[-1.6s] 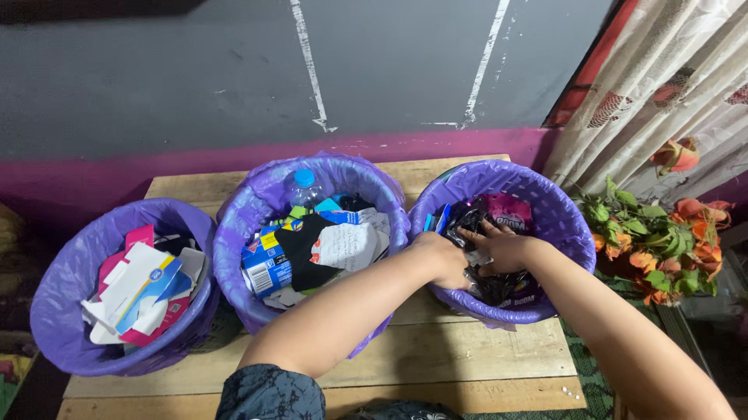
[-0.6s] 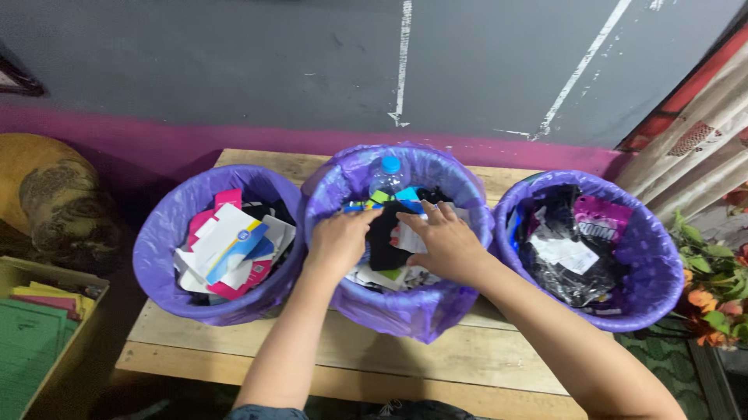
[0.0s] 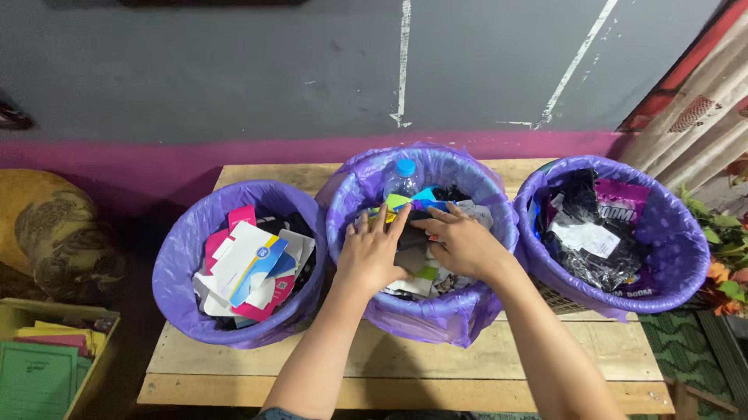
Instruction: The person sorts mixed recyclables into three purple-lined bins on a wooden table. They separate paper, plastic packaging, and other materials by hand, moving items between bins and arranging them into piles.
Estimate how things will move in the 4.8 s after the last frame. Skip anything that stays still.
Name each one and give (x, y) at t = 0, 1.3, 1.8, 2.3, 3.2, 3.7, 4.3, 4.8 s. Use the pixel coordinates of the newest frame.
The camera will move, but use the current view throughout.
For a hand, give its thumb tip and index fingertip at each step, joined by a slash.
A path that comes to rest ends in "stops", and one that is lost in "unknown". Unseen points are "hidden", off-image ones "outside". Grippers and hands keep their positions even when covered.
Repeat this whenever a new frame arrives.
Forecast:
blue flattened carton: (376, 215) (404, 220) (340, 239) (288, 246) (75, 284) stops
purple flattened carton: hidden hidden hidden (369, 225) (290, 209) (261, 220) (283, 246) (269, 265)
left hand: (399, 268)/(406, 197) (383, 224)/(381, 194) (335, 238)/(345, 225) (318, 223)/(327, 192) (234, 214)/(240, 202) (229, 215)/(227, 181) (242, 233)/(247, 208) (258, 236)/(274, 215)
right hand: (432, 249)/(414, 220) (442, 219)/(443, 206) (431, 236)/(424, 222) (420, 240)/(424, 221) (342, 204)/(334, 196) (315, 214)/(311, 208) (318, 229)/(313, 224) (341, 221)/(339, 205)

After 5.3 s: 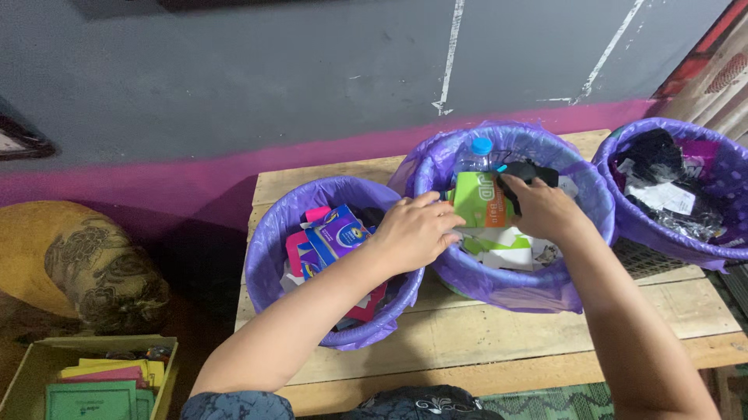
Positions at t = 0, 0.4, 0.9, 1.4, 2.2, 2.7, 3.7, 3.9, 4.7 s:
black face mask: (528, 178) (524, 165) (574, 138) (440, 167) (349, 263) (332, 300) stops
small white paper scrap: (553, 203) (557, 194) (563, 183) (463, 207) (400, 217) (395, 216) (374, 264) stops
green and orange cardboard piece: (480, 199) (480, 199) (480, 199) (480, 199) (480, 199) (480, 199) (465, 221) (466, 222) (463, 167)
left hand: (455, 240)/(458, 224) (456, 243)/(449, 232) (458, 241)/(462, 194) (435, 205)/(406, 129) (365, 225)/(366, 227) (370, 217)/(371, 204) (359, 236)/(376, 220) (369, 226)/(381, 215) (392, 215)/(393, 189)
right hand: (514, 219)/(506, 171) (545, 177)/(538, 147) (598, 173)/(608, 140) (468, 179)/(461, 159) (410, 184)/(407, 175) (408, 184)/(404, 177) (462, 228)/(446, 184) (466, 230)/(451, 190) (482, 130)/(487, 127)

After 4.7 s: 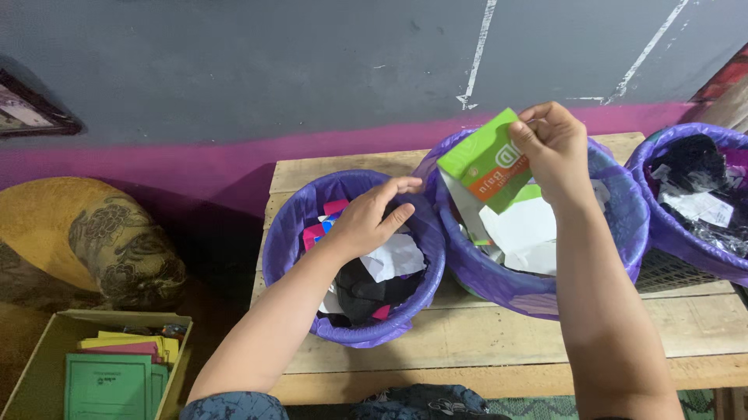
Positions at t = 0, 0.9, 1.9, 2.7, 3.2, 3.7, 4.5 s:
green and orange cardboard piece: (491, 161) (385, 242) (384, 265) (382, 273) stops
torn green and orange cardboard packaging: hidden (497, 200) (497, 200) (474, 214) (474, 215) (474, 219) (488, 153)
white cardboard panel with tab: (520, 224) (520, 224) (520, 224) (520, 224) (529, 245) (527, 239) (540, 205)
left hand: (415, 208)/(416, 182) (367, 215)/(383, 192) (368, 277)/(375, 247) (420, 234)/(449, 194) (420, 234)/(448, 191) (416, 233)/(446, 193) (442, 209)/(426, 159)
right hand: (513, 123)/(519, 120) (426, 218)/(416, 203) (417, 281)/(417, 273) (479, 226)/(481, 187) (493, 251)/(486, 200) (493, 238)/(491, 208) (498, 154)/(501, 145)

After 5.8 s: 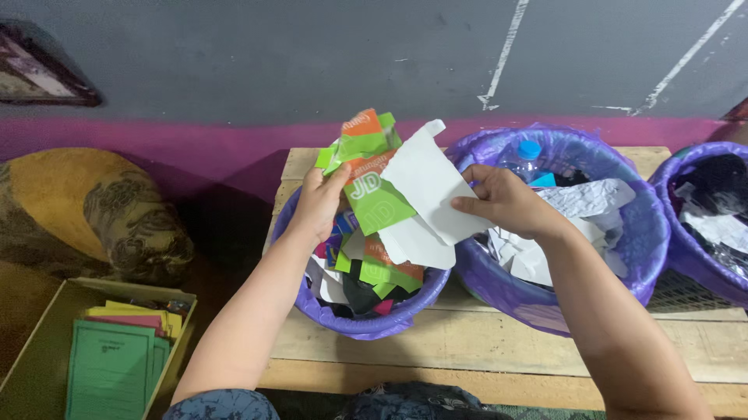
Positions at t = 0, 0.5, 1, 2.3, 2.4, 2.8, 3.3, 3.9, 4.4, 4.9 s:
torn green and orange cardboard packaging: (368, 169) (271, 155) (284, 161) (319, 168) (312, 165) (322, 174) (354, 192) (357, 232) (368, 227) (376, 227)
white cardboard panel with tab: (435, 184) (421, 185) (399, 210) (383, 244) (383, 244) (380, 253) (385, 276) stops
left hand: (346, 164)/(352, 160) (240, 164)/(243, 155) (254, 161)/(258, 148) (276, 162)/(282, 148) (269, 163)/(271, 148) (282, 162)/(286, 148) (321, 170)/(323, 143) (339, 183)/(330, 155) (368, 283)/(383, 240) (400, 230)/(391, 217)
right hand: (455, 203)/(454, 196) (451, 197)/(438, 180) (443, 222)/(421, 191) (418, 245)/(405, 217) (418, 250)/(403, 222) (415, 252)/(397, 238) (390, 265)/(382, 239) (392, 267)/(387, 257) (378, 285)/(382, 268) (414, 276)/(409, 264)

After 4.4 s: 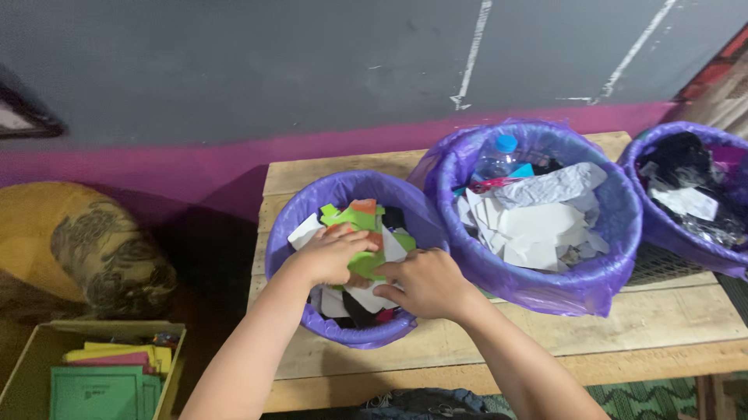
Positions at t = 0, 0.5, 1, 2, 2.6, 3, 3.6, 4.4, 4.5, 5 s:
torn green and orange cardboard packaging: (360, 237) (361, 236) (362, 213) stops
crumpled handwritten sheet: (552, 187) (552, 187) (533, 195) (413, 211) (396, 228) (394, 231) (378, 226) (359, 258) (360, 259) (365, 258)
left hand: (365, 293)/(375, 248) (393, 236)/(382, 225) (524, 237)/(525, 223) (403, 216)/(371, 166) (355, 222)/(345, 224) (346, 217)/(334, 192) (311, 209)/(322, 210) (369, 291)/(373, 251) (367, 299)/(374, 255) (364, 302)/(371, 259)
right hand: (377, 294)/(378, 276) (412, 281)/(406, 269) (556, 202)/(540, 172) (424, 221)/(430, 192) (444, 207)/(439, 215) (448, 214)/(438, 212) (441, 210)/(446, 193) (407, 305)/(376, 268) (404, 306)/(376, 270) (394, 297)/(375, 274)

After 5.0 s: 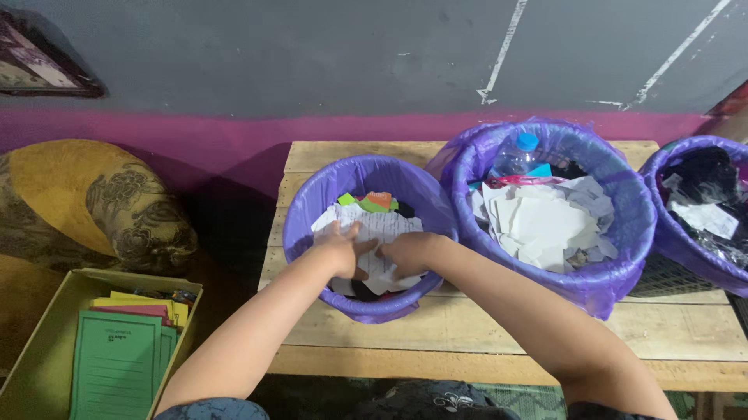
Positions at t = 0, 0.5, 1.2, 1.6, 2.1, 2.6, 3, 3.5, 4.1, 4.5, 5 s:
stack of white cardboard scraps: (541, 223) (541, 223) (531, 223) (538, 218) (568, 185) (476, 164) (383, 170) (369, 172) (336, 155) (360, 164) (335, 163)
torn white cardboard scrap with tab: hidden hidden hidden hidden hidden hidden hidden (395, 169) (390, 235) (383, 246) (383, 246)
squarish white cardboard scrap: hidden hidden hidden hidden hidden hidden hidden hidden (360, 139) (394, 149) (395, 162)
left hand: (366, 282)/(378, 242) (450, 225)/(458, 200) (489, 212)/(495, 199) (492, 210)/(500, 173) (514, 204)/(498, 144) (448, 177)/(448, 160) (369, 185)/(356, 161) (371, 188)/(361, 164) (346, 175)/(334, 161) (374, 183)/(361, 156) (348, 170)/(349, 158)
right hand: (396, 281)/(380, 257) (525, 211)/(518, 180) (530, 230)/(537, 185) (535, 215)/(549, 179) (565, 170)/(568, 158) (502, 159)/(492, 151) (417, 166)/(411, 166) (414, 177)/(409, 171) (413, 208)/(399, 192) (418, 176)/(429, 166) (426, 172)/(414, 162)

